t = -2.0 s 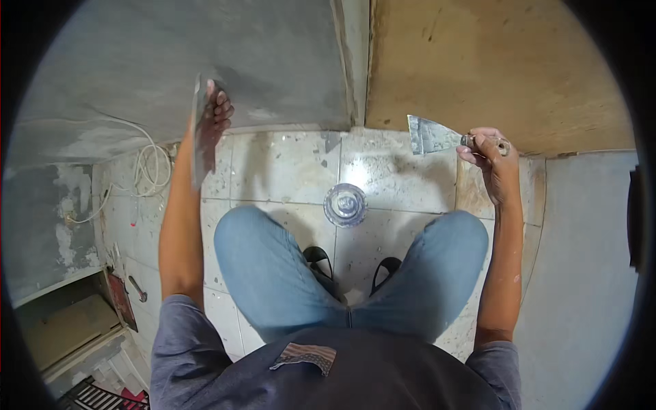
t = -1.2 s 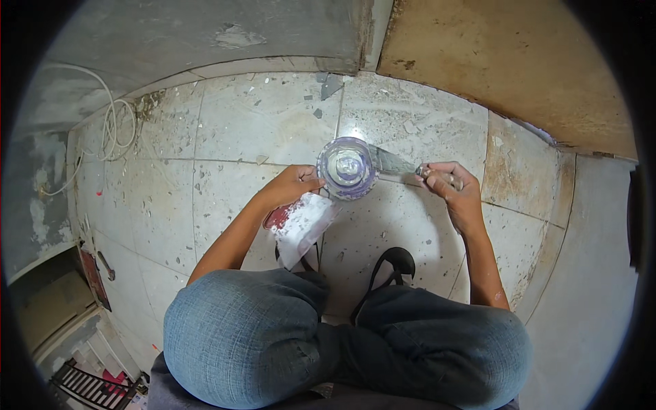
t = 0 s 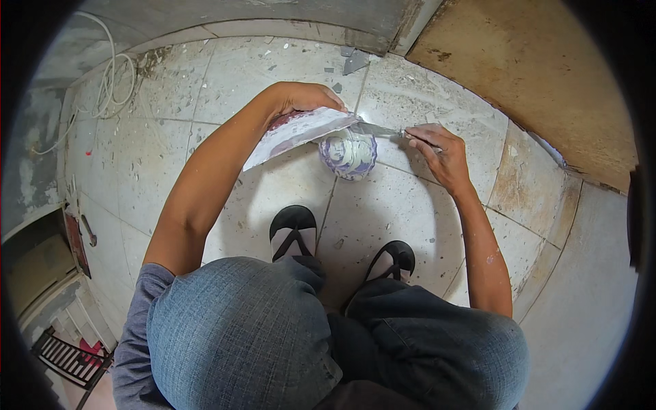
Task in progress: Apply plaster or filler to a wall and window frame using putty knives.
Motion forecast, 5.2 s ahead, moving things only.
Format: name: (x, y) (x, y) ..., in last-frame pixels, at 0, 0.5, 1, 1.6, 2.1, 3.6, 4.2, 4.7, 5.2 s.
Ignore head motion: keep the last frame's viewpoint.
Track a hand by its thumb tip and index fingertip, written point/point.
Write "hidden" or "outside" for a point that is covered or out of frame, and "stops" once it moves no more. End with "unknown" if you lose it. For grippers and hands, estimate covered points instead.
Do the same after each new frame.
wide red plastic scraper: (299, 132) (305, 135) (309, 133) (289, 169) (285, 182) (257, 159) stops
metal putty knife with handle: (387, 131) (390, 139) (393, 140) (382, 158) (393, 143) (243, 113) (322, 110) (368, 132) (376, 115)
purple plastic tub of filler: (348, 152) (349, 154) (349, 153) (343, 151) (331, 154) (331, 154) (336, 163) (343, 187) (344, 177)
left hand: (346, 114)/(345, 121) (351, 115)/(348, 121) (354, 114)/(351, 120) (325, 126)/(319, 137) (310, 136)/(308, 143) (262, 141)/(279, 147) (317, 137)/(317, 135) (349, 146)/(342, 143) (356, 141)/(342, 138)
right hand: (414, 144)/(410, 132) (417, 150)/(409, 139) (420, 150)/(413, 139) (418, 169)/(413, 160) (419, 159)/(415, 150) (400, 173)/(389, 157) (404, 169)/(371, 154) (384, 178)/(350, 166) (379, 207)/(355, 178)

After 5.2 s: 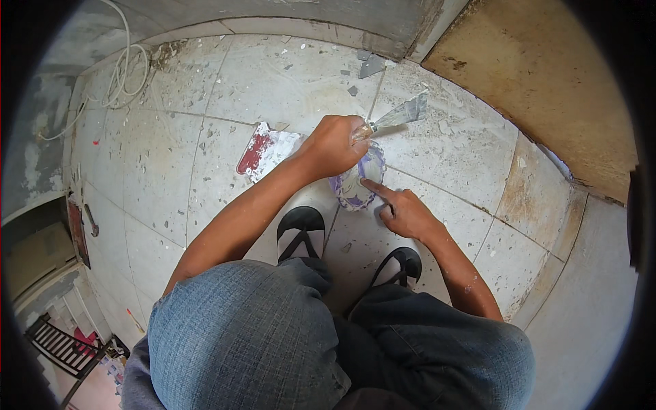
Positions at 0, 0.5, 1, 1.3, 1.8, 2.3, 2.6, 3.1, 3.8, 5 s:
metal putty knife with handle: (391, 118) (375, 104) (393, 120) (392, 119) (373, 105) (328, 110) (312, 97) (402, 140) (368, 170) (372, 139)
purple plastic tub of filler: (359, 177) (365, 166) (368, 178) (371, 177) (374, 168) (373, 155) stops
left hand: (370, 143)/(356, 140) (360, 132)/(357, 125) (373, 145)/(367, 141) (374, 146)/(367, 139) (363, 141)/(355, 130) (336, 138)/(327, 138) (321, 127)/(314, 132) (372, 172)/(374, 166) (344, 197)/(344, 187) (350, 162)/(343, 143)
right hand: (389, 211)/(367, 181) (381, 215)/(363, 189) (392, 203)/(371, 169) (383, 213)/(365, 177) (373, 219)/(354, 192) (453, 182)/(429, 134) (481, 167)/(453, 104) (453, 173)/(449, 104) (391, 202)/(404, 146) (383, 208)/(388, 167)

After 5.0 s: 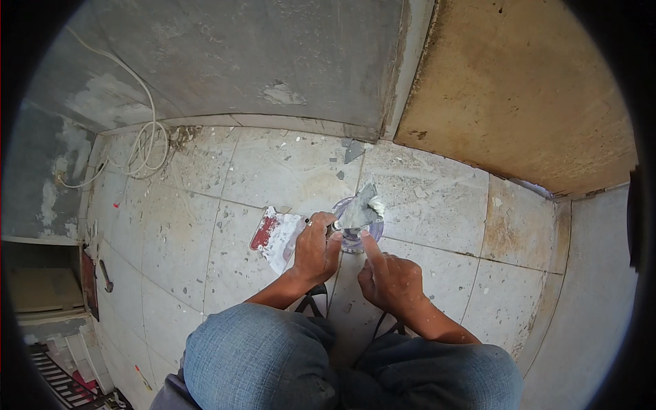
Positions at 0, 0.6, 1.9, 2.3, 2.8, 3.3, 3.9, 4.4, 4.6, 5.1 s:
wide red plastic scraper: (277, 239) (277, 239) (248, 191) hidden hidden hidden hidden hidden hidden hidden
metal putty knife with handle: (355, 214) (363, 209) (415, 179) (507, 40) hidden hidden hidden hidden hidden hidden
left hand: (339, 235)/(333, 220) (356, 233)/(364, 217) (230, 201)/(229, 198) unknown
right hand: (369, 267)/(366, 234) (364, 243)/(379, 211) (420, 224)/(412, 197) (543, 120)/(496, 75) unknown

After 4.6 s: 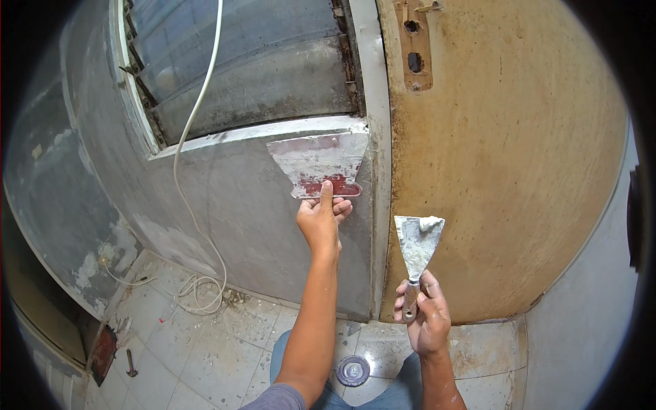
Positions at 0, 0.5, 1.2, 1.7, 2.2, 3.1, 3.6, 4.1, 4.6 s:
metal putty knife with handle: (417, 255) (404, 194) (395, 156) (390, 143) (385, 146) (371, 166) (391, 157) (384, 147) (386, 160)
right hand: (424, 294)/(417, 267) (416, 235)/(409, 209) (430, 188)/(418, 166) (421, 167)/(409, 149) (411, 162)/(402, 150) (399, 212)/(398, 192) (412, 188)/(409, 170) (399, 193)/(402, 175) (403, 210)/(406, 192)

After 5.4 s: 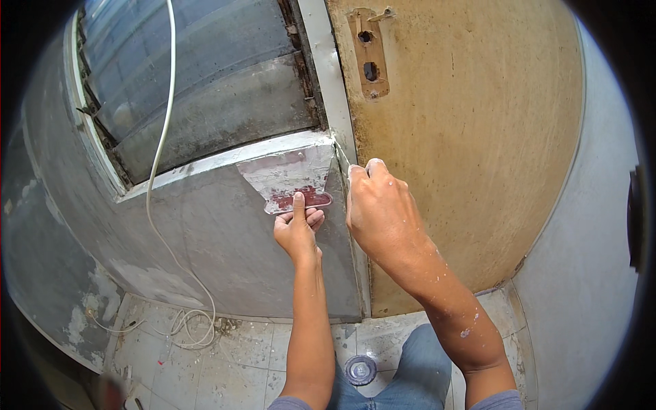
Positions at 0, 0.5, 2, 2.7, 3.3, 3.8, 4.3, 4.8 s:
metal putty knife with handle: (343, 155) (339, 163) (368, 195) (358, 190) (363, 191) (367, 193) (364, 178) (374, 181)
left hand: (297, 194)/(296, 212) (298, 194)/(297, 211) (298, 193)/(297, 210) (291, 191)/(290, 210) (294, 191)/(294, 214) (302, 193)/(286, 175) (302, 191)/(290, 175) (307, 193)/(295, 175)
right hand: (361, 188)/(363, 184) (357, 202)/(357, 193) (389, 226)/(387, 213) (374, 223)/(373, 210) (379, 223)/(377, 210) (388, 226)/(387, 211) (393, 200)/(388, 188) (401, 210)/(397, 195)

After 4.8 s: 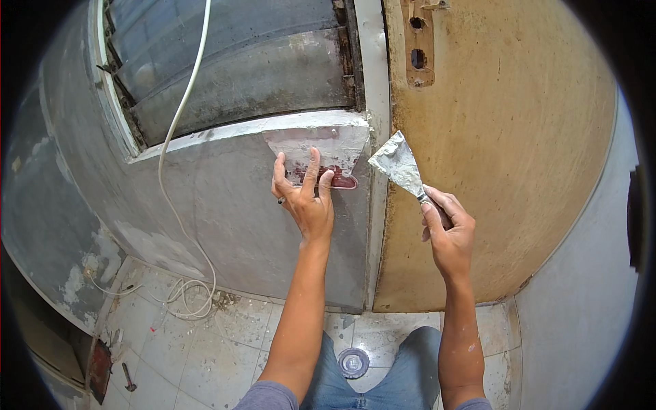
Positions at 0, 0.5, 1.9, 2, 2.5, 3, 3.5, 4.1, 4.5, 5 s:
wide red plastic scraper: (317, 155) (318, 154) (279, 160) (277, 160) (278, 164) (280, 167) (293, 172) (326, 166) (319, 175) (314, 178)
metal putty knife with handle: (404, 171) (404, 165) (422, 193) (420, 194) (412, 188) (402, 198) (417, 181) (404, 122) (416, 151) (405, 181)
left hand: (330, 174)/(320, 154) (340, 177)/(320, 153) (311, 175)/(261, 165) (308, 176)/(255, 168) (307, 178)/(247, 174) (304, 181)/(247, 176) (328, 184)/(273, 169) (364, 183)/(308, 160) (351, 193)/(295, 174) (322, 191)/(257, 177)
right hand: (427, 206)/(425, 190) (429, 195)/(428, 180) (446, 227)/(447, 211) (445, 227)/(443, 213) (436, 219)/(433, 206) (424, 230)/(421, 218) (439, 220)/(436, 203) (440, 150)/(434, 130) (448, 182)/(445, 164) (430, 202)/(426, 194)

